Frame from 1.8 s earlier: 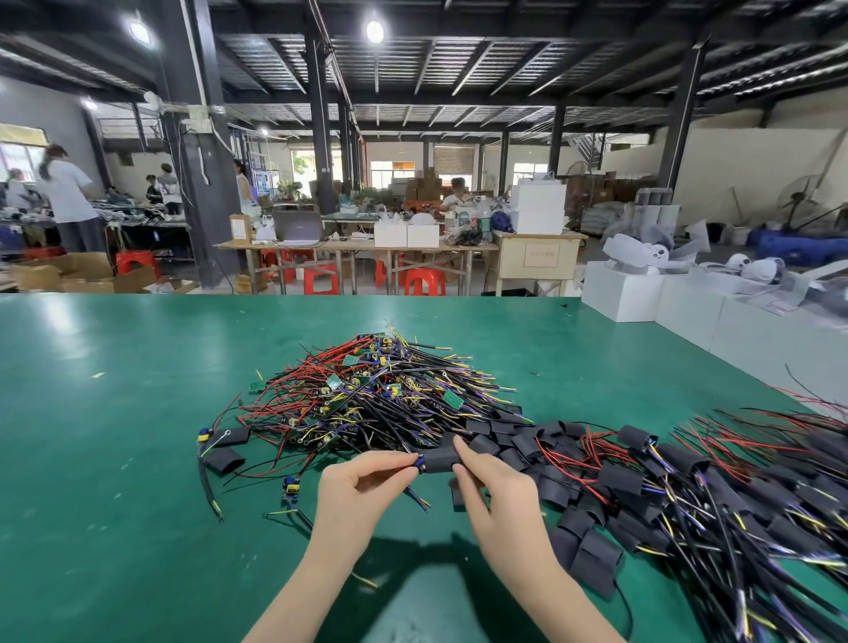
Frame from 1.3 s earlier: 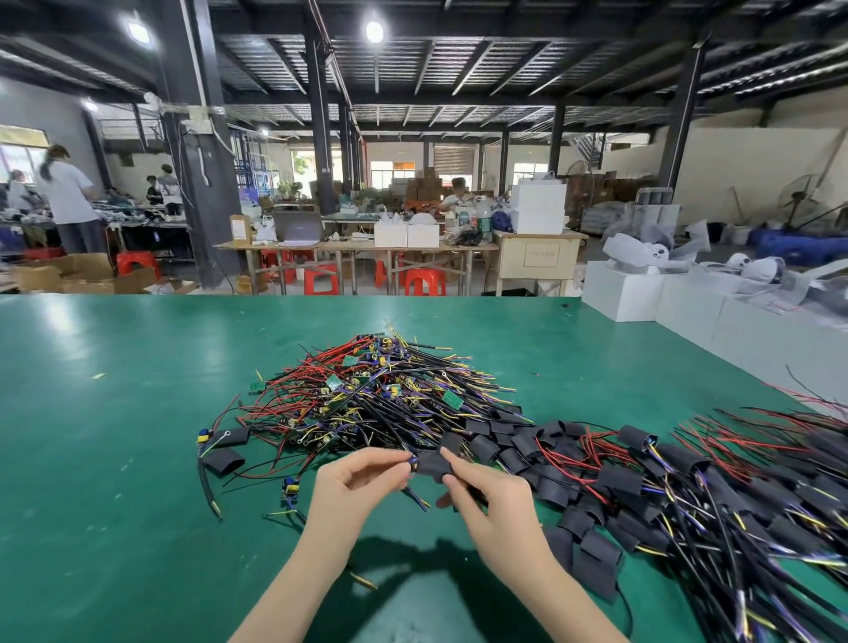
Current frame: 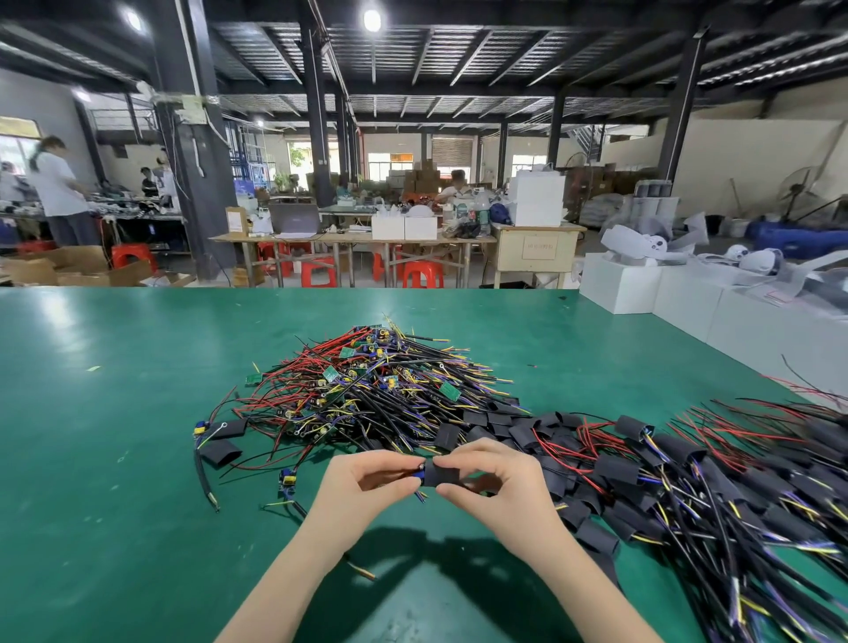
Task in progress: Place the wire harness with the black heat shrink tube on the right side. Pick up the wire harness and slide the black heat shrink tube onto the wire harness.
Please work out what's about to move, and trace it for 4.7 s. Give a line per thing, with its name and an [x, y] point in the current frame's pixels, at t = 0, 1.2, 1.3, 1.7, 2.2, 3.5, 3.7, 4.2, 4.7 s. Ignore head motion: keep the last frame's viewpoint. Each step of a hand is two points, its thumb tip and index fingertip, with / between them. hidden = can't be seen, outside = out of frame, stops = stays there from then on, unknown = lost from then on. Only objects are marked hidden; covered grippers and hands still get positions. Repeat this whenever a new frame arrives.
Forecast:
wire harness with blue connector and red leads: [423, 473] [431, 480] [428, 471] [429, 473] [416, 455] [443, 443] [592, 368] hidden hidden
black heat shrink tube: [441, 473] [449, 482] [448, 471] [447, 471] [436, 453] [449, 438] [595, 367] hidden hidden
left hand: [415, 487]/[423, 467] [425, 494]/[424, 466] [423, 489]/[422, 463] [426, 484]/[430, 468] [413, 469]/[414, 450] [412, 469]/[421, 452] [342, 452]/[344, 426] [286, 463]/[272, 454] [343, 457]/[331, 432]
right hand: [439, 489]/[434, 461] [432, 495]/[429, 459] [429, 489]/[434, 446] [433, 482]/[436, 440] [452, 470]/[448, 447] [473, 452]/[459, 423] [627, 390]/[625, 362] [627, 412]/[660, 393] [478, 486]/[472, 463]

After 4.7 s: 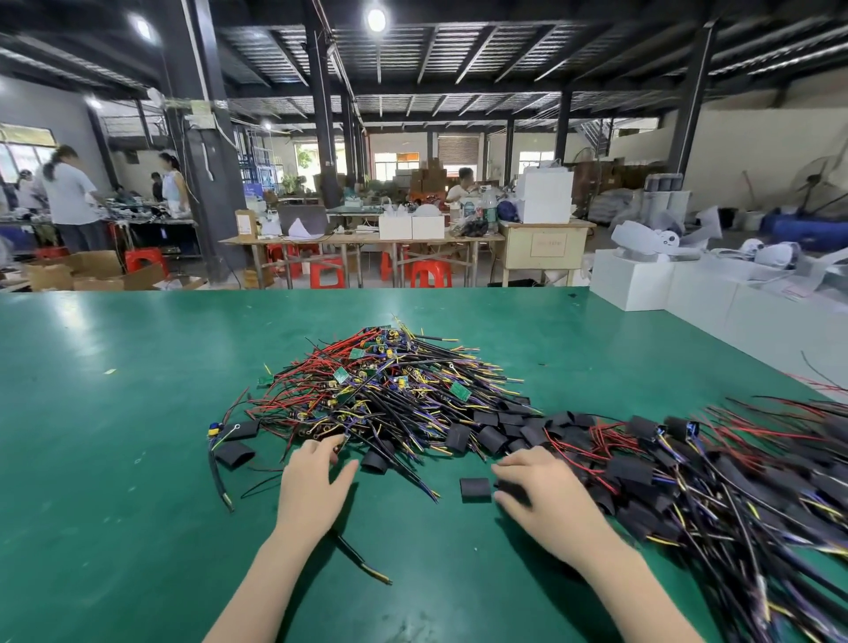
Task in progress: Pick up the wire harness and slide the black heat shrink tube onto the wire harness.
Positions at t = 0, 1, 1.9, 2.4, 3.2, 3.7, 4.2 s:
wire harness with blue and yellow module: hidden [340, 423] [350, 411] [352, 412] [365, 424] [394, 453] [403, 464]
black heat shrink tube: [510, 492] [495, 491] [483, 462] [483, 466] [495, 459] [525, 463] [529, 468]
left hand: [354, 458]/[343, 432] [352, 420]/[359, 425] [339, 411]/[351, 405] [340, 413]/[356, 409] [357, 421]/[370, 422] [387, 471]/[395, 452] [387, 486]/[404, 464]
right hand: [490, 487]/[484, 464] [488, 497]/[511, 492] [477, 477]/[482, 456] [480, 481]/[476, 461] [493, 476]/[490, 451] [521, 479]/[517, 461] [525, 484]/[518, 467]

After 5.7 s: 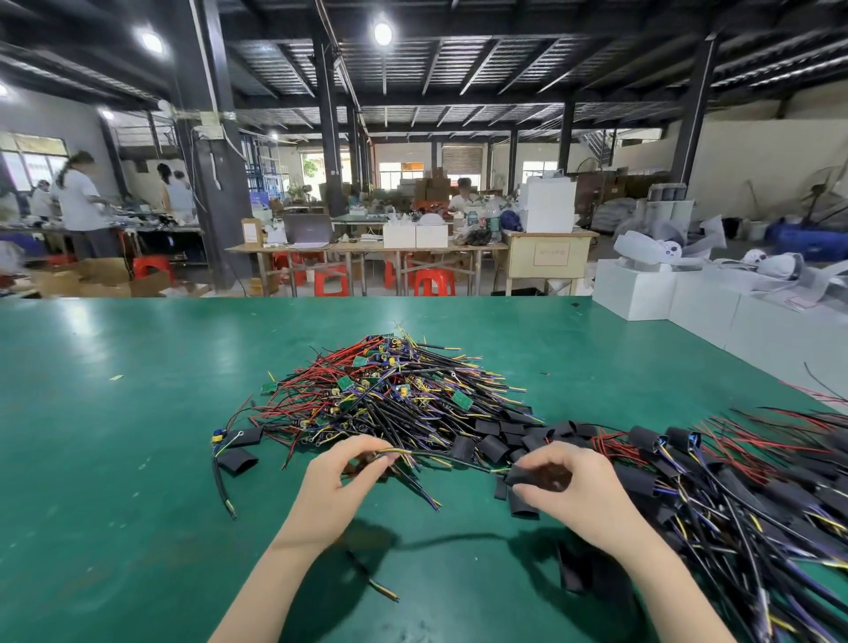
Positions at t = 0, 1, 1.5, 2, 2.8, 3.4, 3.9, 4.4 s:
wire harness with blue and yellow module: [395, 452] [403, 469] [407, 472] [407, 474] [403, 458] [403, 454] [411, 464] [423, 487]
black heat shrink tube: [522, 479] [512, 488] [510, 483] [508, 480] [510, 474] [510, 471] [520, 461] [485, 487]
left hand: [383, 461]/[396, 455] [397, 471]/[406, 476] [401, 473]/[409, 480] [402, 472]/[410, 490] [393, 459]/[405, 464] [396, 460]/[402, 459] [403, 470]/[413, 465] [420, 488]/[428, 491]
right hand: [517, 493]/[518, 476] [506, 501]/[504, 488] [506, 497]/[495, 484] [501, 496]/[490, 475] [507, 493]/[495, 468] [504, 485]/[504, 467] [511, 478]/[515, 454] [477, 503]/[472, 476]

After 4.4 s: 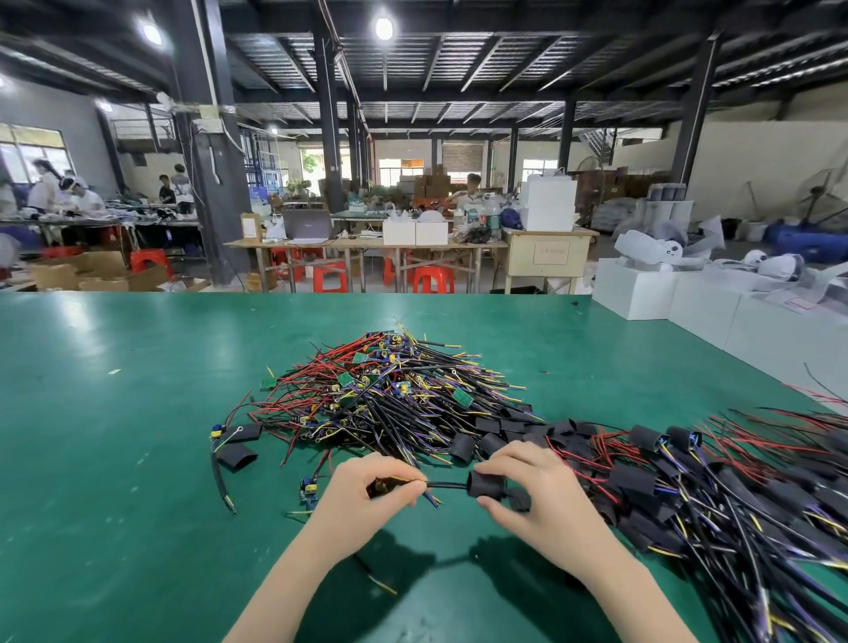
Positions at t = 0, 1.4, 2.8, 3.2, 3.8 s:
wire harness with blue and yellow module: [424, 484] [435, 491] [442, 493] stops
black heat shrink tube: [486, 485] [468, 497] stops
left hand: [421, 485]/[429, 489] [434, 503]/[442, 482] [441, 500]/[439, 495] [444, 501]/[442, 495] [444, 505]/[448, 497]
right hand: [478, 501]/[473, 474] [462, 510]/[455, 483] [469, 514]/[457, 478] [459, 518]/[457, 482] [461, 510]/[457, 474]

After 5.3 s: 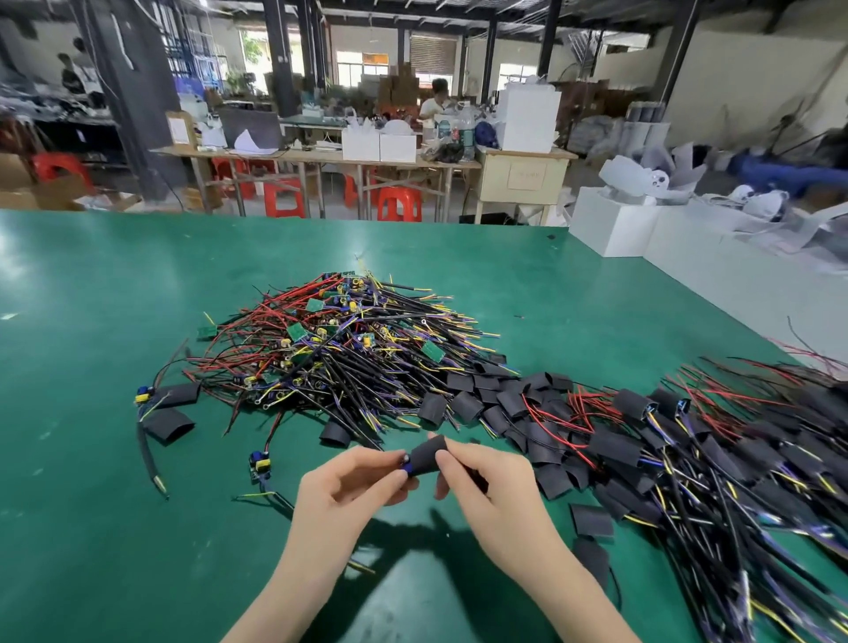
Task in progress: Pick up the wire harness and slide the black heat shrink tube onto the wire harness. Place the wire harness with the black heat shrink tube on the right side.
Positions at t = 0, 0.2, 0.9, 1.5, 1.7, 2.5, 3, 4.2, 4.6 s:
wire harness with blue and yellow module: [413, 464] [417, 457] [448, 475] [501, 484] [663, 416] hidden hidden hidden hidden
black heat shrink tube: [427, 455] [435, 450] [463, 472] [517, 483] [675, 417] hidden hidden hidden hidden
wire harness with blue and yellow module: hidden hidden hidden hidden hidden [339, 340] [346, 402] [342, 458] [315, 397]
black heat shrink tube: hidden hidden hidden hidden [498, 469] [498, 469] [498, 466] [505, 491] [504, 493]
left hand: [402, 481]/[404, 460] [402, 481]/[406, 456] [435, 490]/[437, 470] [482, 494]/[493, 478] [415, 437]/[425, 413] [327, 340]/[333, 329] [328, 377]/[351, 348] [346, 462]/[353, 468] [315, 404]/[328, 395]
right hand: [442, 451]/[438, 487] [448, 445]/[431, 418] [468, 466]/[462, 469] [521, 462]/[499, 470] [693, 399]/[665, 405] [507, 472]/[505, 449] [486, 472]/[492, 443] [504, 508]/[502, 473] [503, 508]/[503, 479]

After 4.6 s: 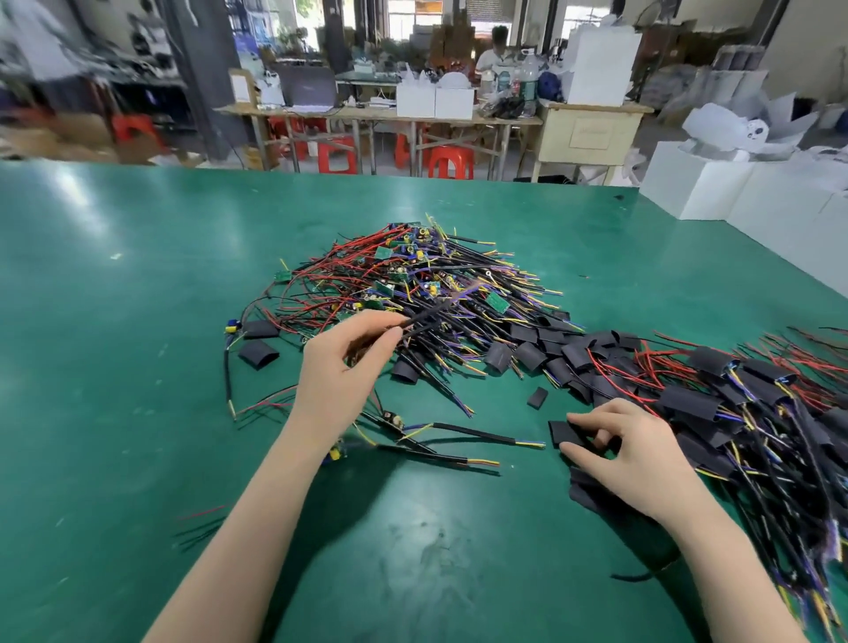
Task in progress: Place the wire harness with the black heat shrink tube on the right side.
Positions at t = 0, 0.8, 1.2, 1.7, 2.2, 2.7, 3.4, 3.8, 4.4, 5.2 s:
wire harness with blue and yellow module: [396, 327] [415, 400] [414, 399] [431, 410] [421, 413] [429, 390] [452, 400] [457, 405] [457, 395] [458, 395]
black heat shrink tube: [566, 435] [553, 429] [520, 397] [503, 413] [490, 413] [474, 401] [486, 401] [483, 403] [484, 400] [484, 394]
left hand: [396, 334]/[409, 326] [426, 397]/[427, 403] [425, 397]/[428, 403] [460, 422]/[466, 396] [434, 431]/[435, 402] [437, 402]/[438, 372] [447, 396]/[453, 375] [453, 409]/[451, 396] [444, 410]/[450, 384] [446, 402]/[453, 389]
right hand: [564, 448]/[565, 423] [545, 446]/[550, 416] [520, 418]/[513, 387] [504, 435]/[495, 406] [488, 430]/[481, 399] [468, 418]/[466, 382] [485, 419]/[482, 385] [484, 422]/[485, 383] [485, 412]/[488, 382] [501, 390]/[496, 417]

